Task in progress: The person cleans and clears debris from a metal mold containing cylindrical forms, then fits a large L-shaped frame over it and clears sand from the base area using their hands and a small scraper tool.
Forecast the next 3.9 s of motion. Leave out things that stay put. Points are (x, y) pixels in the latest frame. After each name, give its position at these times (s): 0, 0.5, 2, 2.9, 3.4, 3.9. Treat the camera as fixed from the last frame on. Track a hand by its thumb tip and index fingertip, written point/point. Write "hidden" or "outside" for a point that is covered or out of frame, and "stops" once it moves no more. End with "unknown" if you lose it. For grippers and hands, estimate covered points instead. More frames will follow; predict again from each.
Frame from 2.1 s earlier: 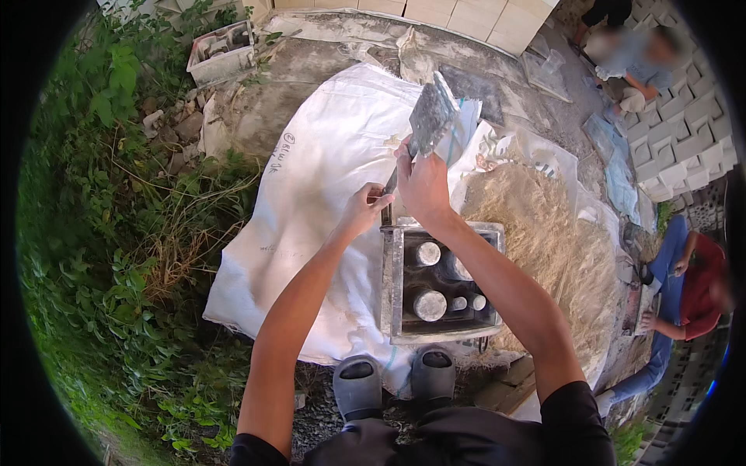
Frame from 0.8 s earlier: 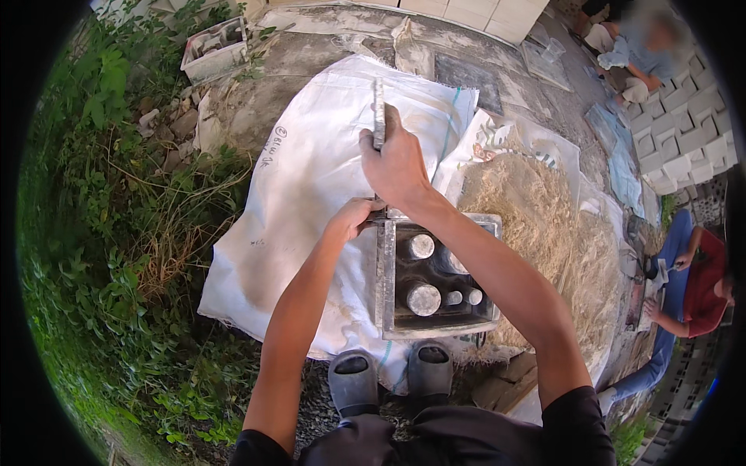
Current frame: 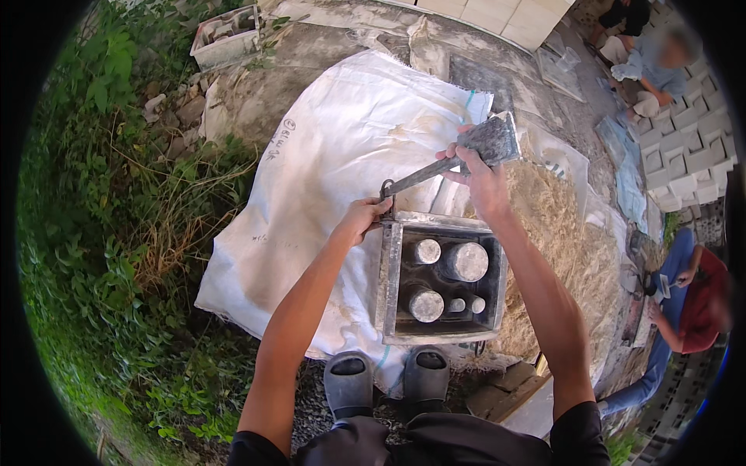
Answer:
metal paddle tool with a long handle: (457, 160) (465, 168) (479, 186) (468, 151) (394, 116) (294, 173)
left hand: (392, 201)/(392, 206) (391, 204)/(391, 207) (378, 183)/(386, 189) (480, 105)/(462, 91) (411, 81)/(411, 57) (274, 152)/(258, 137)
right hand: (460, 148)/(460, 130) (489, 153)/(481, 141) (526, 170)/(510, 169) (477, 127)/(468, 127) (406, 195)/(422, 161) (416, 218)/(426, 194)

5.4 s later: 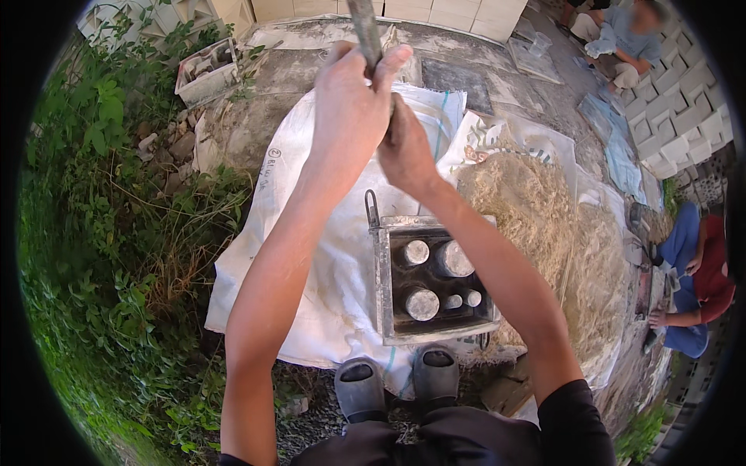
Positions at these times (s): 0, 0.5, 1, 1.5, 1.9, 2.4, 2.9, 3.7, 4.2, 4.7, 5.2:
metal paddle tool with a long handle: (379, 76) (462, 189) (440, 189) (426, 186) (437, 187) (439, 182) (359, 143) (598, 278) (587, 358) (578, 341) (556, 305)
left hand: (405, 63)/(376, 70) (363, 188)/(370, 196) (389, 188)/(386, 178) (450, 189)/(430, 199) (475, 184)/(448, 192) (477, 148)/(463, 174) (349, 95)/(355, 121) (502, 320)/(510, 297) (473, 328)/(495, 306) (456, 351)/(455, 349) (464, 362)/(469, 352)
right hand: (368, 128)/(382, 111) (460, 197)/(469, 194) (435, 206)/(444, 198) (452, 193)/(463, 162) (483, 181)/(479, 183) (470, 201)/(469, 211) (448, 195)/(449, 196) (577, 248)/(566, 249) (538, 343)/(542, 347) (526, 338)/(530, 335) (532, 306)/(534, 306)

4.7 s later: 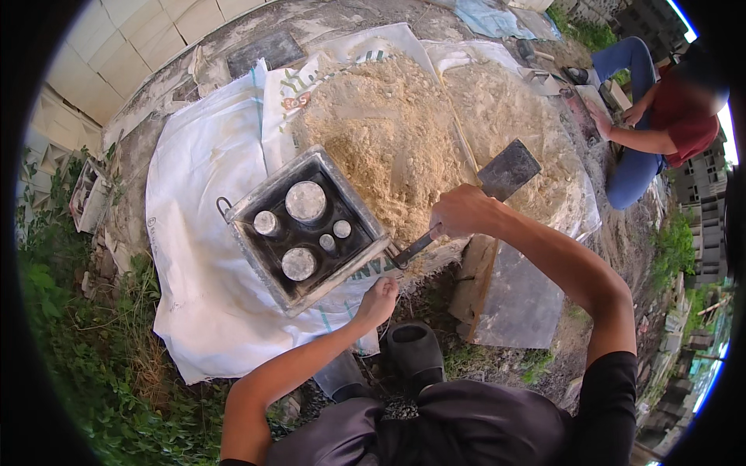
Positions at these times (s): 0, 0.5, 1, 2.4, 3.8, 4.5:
metal paddle tool with a long handle: (464, 211) (448, 181) (441, 175) (449, 204) (452, 208) (447, 200)
left hand: (390, 284)/(391, 283) (402, 291)/(402, 279) (390, 282)/(391, 270) (371, 252)/(369, 236) (399, 286)/(387, 269) (371, 262)/(380, 235)
right hand: (437, 234)/(443, 228) (444, 196)/(446, 194) (383, 255)/(395, 245) (450, 213)/(428, 213) (415, 211)/(425, 215) (411, 199)/(419, 187)

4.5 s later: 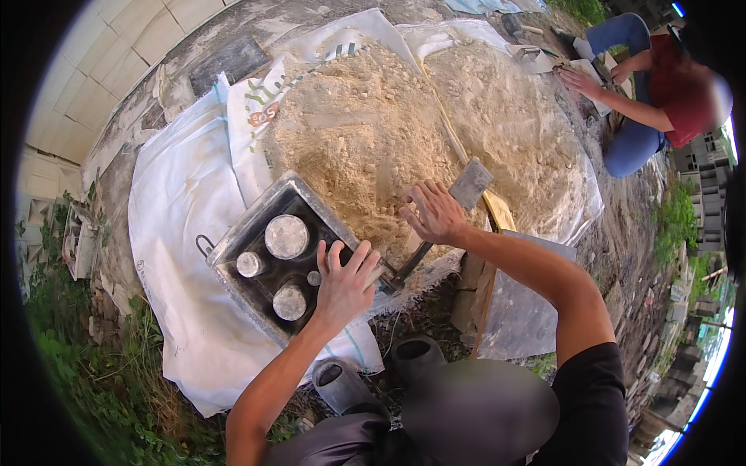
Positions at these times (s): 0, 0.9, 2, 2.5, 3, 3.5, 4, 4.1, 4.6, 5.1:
metal paddle tool with a long handle: (443, 223) (437, 236) (371, 349) (338, 349) (338, 348) (335, 342) (340, 341) (345, 339) (345, 337) (347, 333)
left hand: (368, 284)/(374, 257) (371, 277)/(373, 250) (349, 366)/(332, 357) (338, 353)/(324, 346) (338, 348)/(325, 342) (341, 338)/(326, 329) (343, 336)/(330, 328) (344, 340)/(333, 336) (346, 343)/(338, 343) (353, 334)/(342, 325)
right hand: (404, 210)/(411, 195) (407, 268)/(411, 259) (391, 293)/(385, 301) (372, 292)/(365, 295) (374, 290)/(368, 293) (375, 286)/(372, 290) (375, 289)/(370, 290) (373, 291)/(369, 292) (373, 293)/(373, 296) (386, 285)/(379, 288)

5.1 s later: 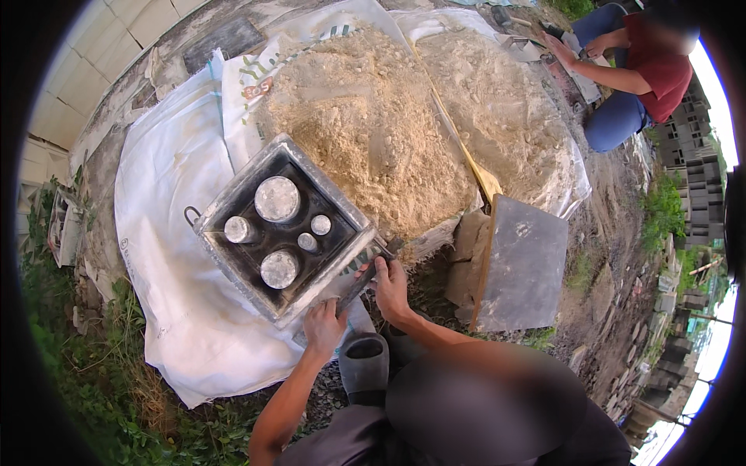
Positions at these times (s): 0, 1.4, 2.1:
metal paddle tool with a long handle: (342, 303) (337, 311) (341, 320)
left hand: (345, 313)/(333, 304) (267, 284)/(228, 267) (264, 286)/(225, 266)
right hand: (379, 258)/(372, 262) (306, 337)/(333, 317) (303, 343)/(334, 330)

